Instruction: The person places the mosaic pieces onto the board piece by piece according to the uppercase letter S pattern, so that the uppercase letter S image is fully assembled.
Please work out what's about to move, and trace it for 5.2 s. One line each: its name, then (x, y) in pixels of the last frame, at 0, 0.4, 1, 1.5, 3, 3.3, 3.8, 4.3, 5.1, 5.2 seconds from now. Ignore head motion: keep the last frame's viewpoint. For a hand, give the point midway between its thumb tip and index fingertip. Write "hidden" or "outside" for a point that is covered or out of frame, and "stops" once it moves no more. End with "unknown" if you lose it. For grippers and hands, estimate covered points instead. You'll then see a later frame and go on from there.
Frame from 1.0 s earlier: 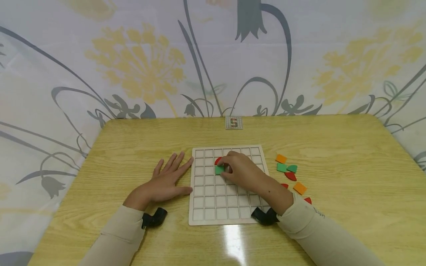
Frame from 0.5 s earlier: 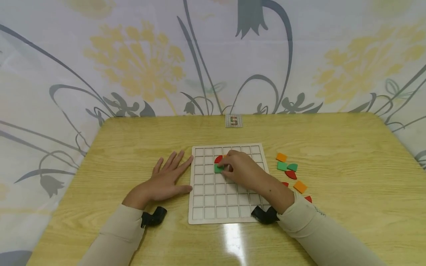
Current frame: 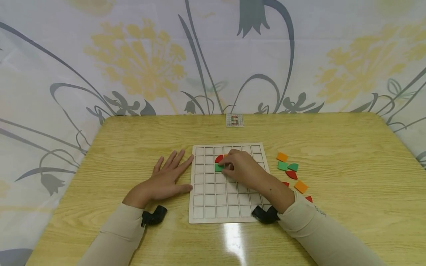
right hand: (222, 169) (222, 169) (234, 166) (261, 162) (291, 175) stops

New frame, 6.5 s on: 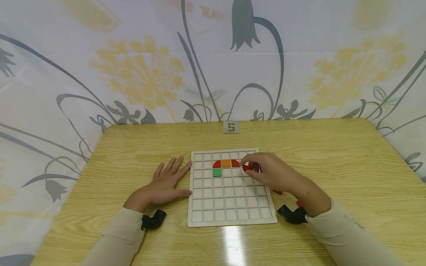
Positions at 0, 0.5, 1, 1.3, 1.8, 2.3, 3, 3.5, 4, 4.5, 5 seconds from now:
red quarter-circle mosaic tile: (247, 168) (235, 163) (221, 162) (218, 165) (218, 170) (218, 175) (218, 178) stops
right hand: (244, 170) (231, 166) (219, 164) (217, 168) (216, 171) (216, 173) (217, 177) (218, 179) stops

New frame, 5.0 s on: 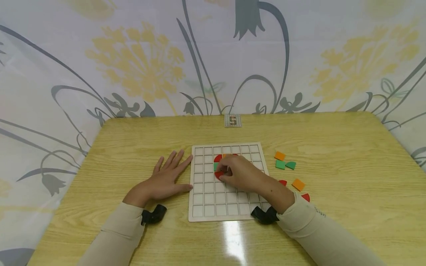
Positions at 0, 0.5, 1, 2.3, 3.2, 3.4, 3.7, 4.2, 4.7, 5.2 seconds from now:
right hand: (220, 177) (219, 177) (219, 178) (241, 167) (273, 151) (274, 152) (275, 155) stops

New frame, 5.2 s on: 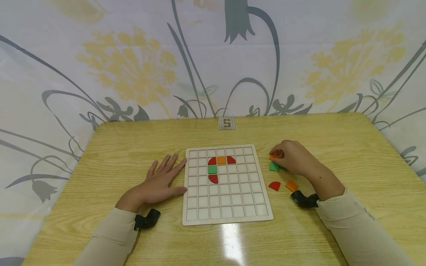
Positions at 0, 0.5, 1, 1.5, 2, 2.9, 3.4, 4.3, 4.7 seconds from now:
orange square mosaic tile: (274, 157) (274, 157) (262, 156) (240, 157) (226, 164) (223, 176) stops
right hand: (272, 158) (271, 158) (260, 157) (238, 158) (224, 167) (221, 178) (221, 180) (223, 177) (238, 171)

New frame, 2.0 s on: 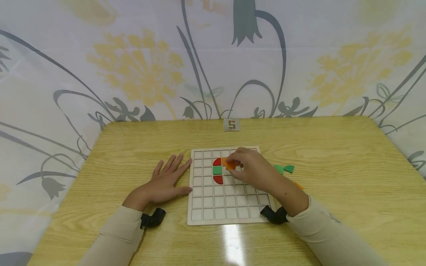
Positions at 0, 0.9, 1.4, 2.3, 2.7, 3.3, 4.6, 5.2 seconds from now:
orange square mosaic tile: (231, 166) (228, 177) stops
right hand: (229, 169) (226, 179) (226, 181) (228, 178) (243, 172) (268, 168) (289, 168) (289, 169)

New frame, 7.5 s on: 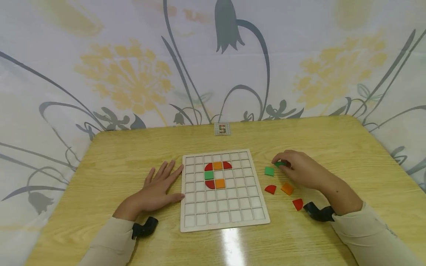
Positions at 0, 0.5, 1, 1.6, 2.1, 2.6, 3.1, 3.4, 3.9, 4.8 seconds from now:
green quarter-circle mosaic tile: (280, 164) (267, 162) (252, 161) (239, 167) (234, 173) (229, 175) (229, 181) stops
right hand: (277, 166) (264, 164) (250, 164) (236, 169) (230, 174) (228, 175) (229, 181) (228, 182) (228, 183) (229, 174)

